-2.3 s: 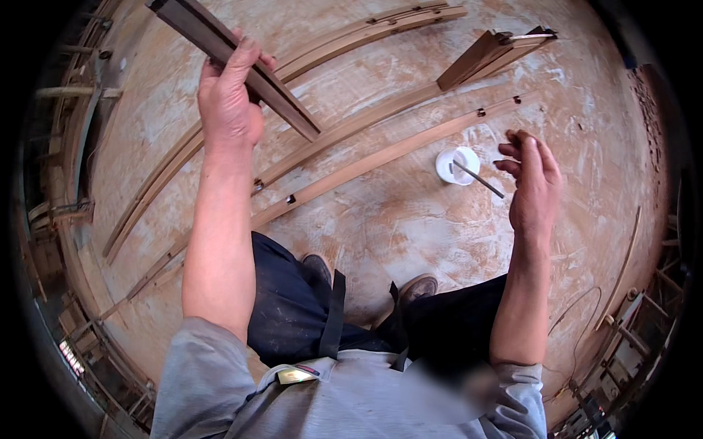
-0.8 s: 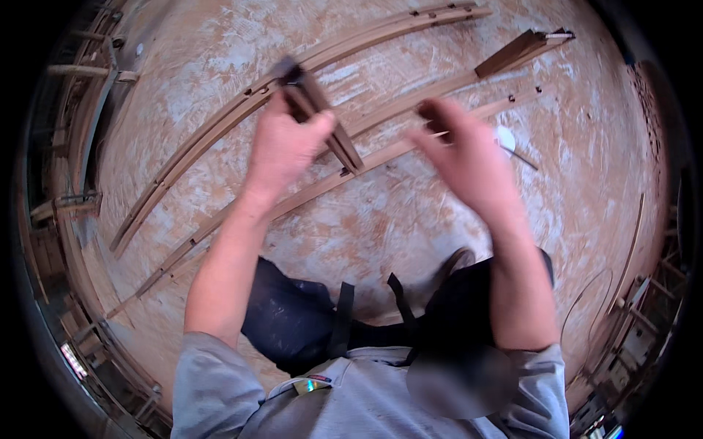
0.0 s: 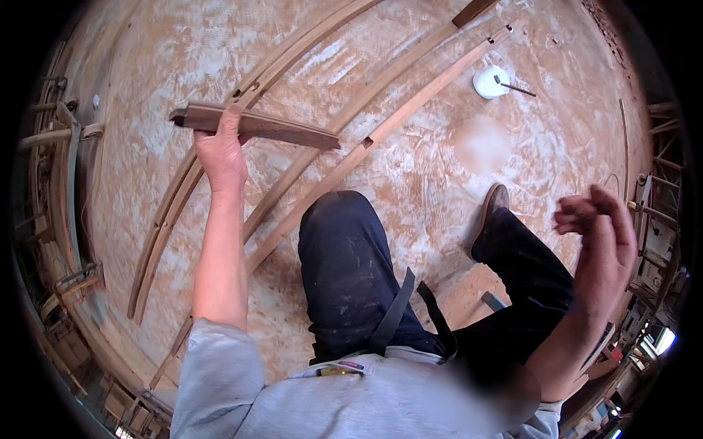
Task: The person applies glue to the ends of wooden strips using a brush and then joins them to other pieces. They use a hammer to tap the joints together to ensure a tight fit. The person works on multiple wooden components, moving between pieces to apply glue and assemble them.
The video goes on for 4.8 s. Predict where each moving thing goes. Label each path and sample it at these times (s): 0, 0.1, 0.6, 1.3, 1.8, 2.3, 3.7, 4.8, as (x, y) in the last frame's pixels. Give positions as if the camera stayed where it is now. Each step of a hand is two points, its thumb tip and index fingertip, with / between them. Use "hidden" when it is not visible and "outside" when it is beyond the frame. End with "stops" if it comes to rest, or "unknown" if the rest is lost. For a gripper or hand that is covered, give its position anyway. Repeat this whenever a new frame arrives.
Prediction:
short dark grooved wooden crosspiece: (258, 126) (264, 132) (307, 131) (390, 155) (278, 124) (285, 123) (237, 132) (310, 120)
claw hammer: hidden hidden hidden hidden hidden hidden (533, 408) (506, 78)
left hand: (238, 112)/(226, 106) (219, 107)/(212, 107) (205, 121)/(214, 106) (375, 158)/(361, 131) (292, 124)/(279, 108) (300, 125)/(288, 109) (254, 121)/(250, 112) (325, 124)/(316, 119)
right hand: (595, 212)/(584, 182) (545, 214)/(539, 189) (448, 247)/(446, 214) (380, 190)/(401, 143) (541, 229)/(539, 205) (533, 223)/(530, 203) (526, 419)/(534, 414) (493, 212)/(498, 150)

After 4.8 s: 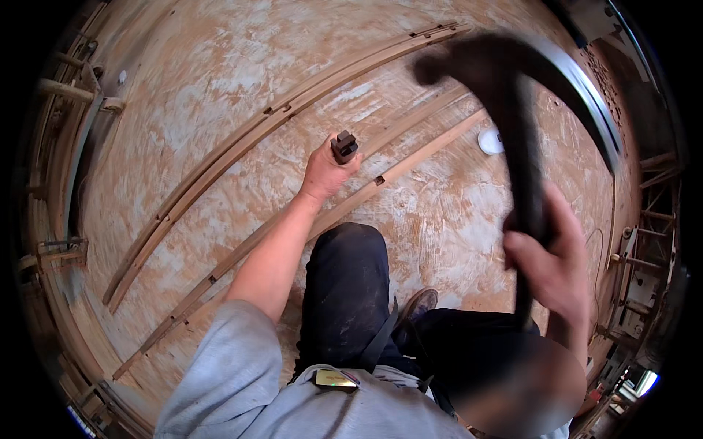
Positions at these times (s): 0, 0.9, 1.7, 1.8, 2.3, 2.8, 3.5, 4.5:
claw hammer: (522, 143) (379, 143) (380, 135) (387, 133) (382, 135) (379, 147) (466, 204) (464, 255)
left hand: (357, 154)/(350, 149) (361, 149)/(353, 143) (361, 150)/(353, 148) (362, 151)/(353, 148) (362, 154)/(353, 147) (363, 156)/(354, 148) (357, 158)/(349, 137) (307, 222)/(301, 207)
right hand: (501, 237)/(508, 194) (405, 199)/(423, 193) (410, 190)/(432, 187) (411, 191)/(433, 188) (417, 193)/(437, 187) (419, 194)/(436, 191) (473, 239)/(485, 240) (466, 280)/(476, 275)

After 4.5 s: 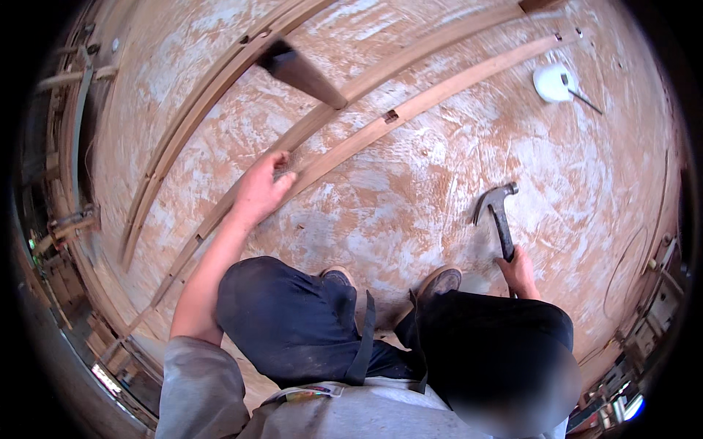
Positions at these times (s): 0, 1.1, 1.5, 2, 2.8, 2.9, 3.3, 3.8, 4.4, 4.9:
claw hammer: (501, 225) (532, 219) (532, 219) (518, 225) (508, 217) stops
short light grooved wooden crosspiece: hidden hidden hidden hidden hidden hidden hidden outside (629, 370) (480, 140)
short light grooved wooden crosspiece: hidden hidden hidden hidden hidden hidden hidden outside (638, 374) (528, 160)
long mortised wooden rail with end panel: (333, 108) (295, 119) (320, 115) (338, 105) stops
left hand: (290, 175)/(283, 156) (289, 165)/(278, 147) (284, 164)/(275, 146) (330, 179)/(326, 152) (260, 226)/(247, 207) (239, 229)/(222, 214) (458, 203)/(471, 179) (433, 177)/(436, 162) (565, 299)/(580, 252) (445, 194)/(426, 156)
right hand: (499, 260)/(511, 255) (567, 270)/(584, 261) (565, 265)/(580, 256) (541, 255)/(549, 246) (549, 200)/(545, 201) (554, 220)/(548, 221) (600, 361)/(609, 355) outside (594, 391)/(616, 381) (536, 201)/(541, 189)

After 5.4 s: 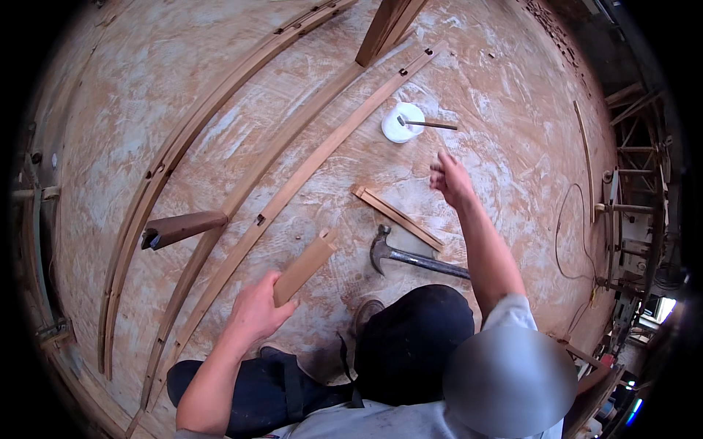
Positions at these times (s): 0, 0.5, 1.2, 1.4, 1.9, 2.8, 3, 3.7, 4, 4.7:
thin dark glue brush: (432, 124) (426, 123) (437, 128) (467, 125) (410, 207) (396, 229) (413, 222) (375, 233) (366, 229) (419, 128)
short light grooved wooden crosspiece: (304, 268) (293, 272) (277, 252) (275, 244) (265, 272) (262, 276) (253, 273) (252, 251) stops
left hand: (296, 303)/(283, 278) (292, 307)/(275, 286) (279, 288)/(265, 265) (275, 279)/(264, 256) (266, 275)/(286, 264) (259, 279)/(277, 269) (256, 273)/(269, 266) (260, 277)/(244, 247) (256, 275)/(238, 244) (249, 286)/(231, 263)
right hand: (440, 153)/(437, 157) (440, 117)/(435, 121) (458, 122)/(451, 128) (499, 131)/(489, 134) (471, 198)/(449, 197) (449, 220)/(434, 216) (460, 214)/(442, 211) (431, 222)/(413, 216) (410, 219)/(396, 212) (419, 124)/(419, 122)

